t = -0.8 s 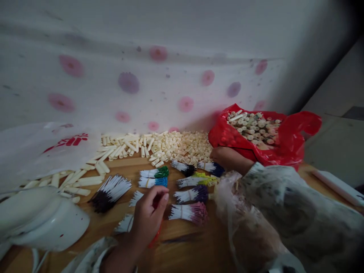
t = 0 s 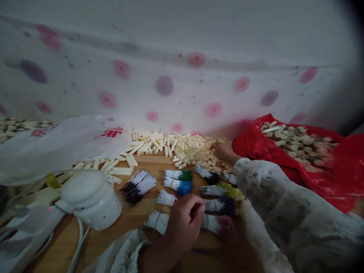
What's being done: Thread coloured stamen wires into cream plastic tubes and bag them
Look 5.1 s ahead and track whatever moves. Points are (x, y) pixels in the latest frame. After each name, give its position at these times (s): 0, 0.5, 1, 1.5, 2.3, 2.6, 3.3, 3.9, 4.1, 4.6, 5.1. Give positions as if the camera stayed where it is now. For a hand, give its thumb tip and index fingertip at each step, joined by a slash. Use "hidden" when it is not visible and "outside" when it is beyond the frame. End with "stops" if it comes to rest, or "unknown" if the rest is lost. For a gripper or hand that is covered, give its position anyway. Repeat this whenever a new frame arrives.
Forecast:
cream plastic tube with split end: hidden hidden (171, 162) (189, 186) (196, 190) (198, 191) (201, 192) (203, 192) stops
cream plastic tube: hidden hidden (167, 163) (182, 190) (177, 189) (175, 190) (179, 193) stops
left hand: (201, 207)/(206, 211) (196, 201)/(198, 206) (167, 176)/(166, 172) (189, 184)/(185, 180) (197, 193)/(184, 181) (196, 193)/(185, 185) (200, 196)/(197, 188) stops
right hand: (208, 156)/(208, 152) (163, 158)/(164, 154) (174, 184)/(167, 174) (208, 201)/(204, 188) (208, 200)/(212, 196) (212, 200)/(212, 191) (222, 195)/(214, 188) (222, 194)/(217, 189) (222, 196)/(219, 192) (223, 190)/(220, 194) (224, 196)/(221, 198)

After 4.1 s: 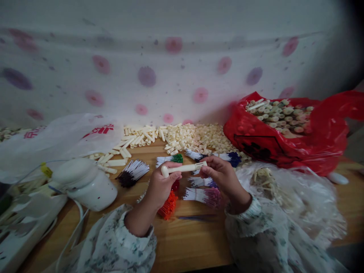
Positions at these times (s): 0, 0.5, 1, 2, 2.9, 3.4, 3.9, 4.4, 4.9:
cream plastic tube with split end: (185, 168) (186, 167) (186, 168) (201, 192) (201, 193) (200, 192) (198, 184) (194, 186) (193, 183)
cream plastic tube: (165, 171) (166, 171) (163, 172) (188, 190) (188, 193) (187, 191) (183, 182) (183, 185) (185, 188)
left hand: (182, 171)/(181, 166) (183, 171)/(181, 166) (182, 171)/(180, 167) (198, 194)/(199, 192) (196, 194)/(197, 192) (196, 194)/(197, 190) (194, 185)/(191, 185) (195, 187)/(189, 196) (193, 185)/(194, 179)
right hand: (201, 167)/(201, 166) (203, 163)/(202, 168) (203, 167)/(203, 170) (208, 166)/(195, 164) (204, 165)/(192, 166) (202, 166)/(191, 167) (198, 161)/(193, 167) (196, 177)/(203, 185) (196, 168)/(201, 182)

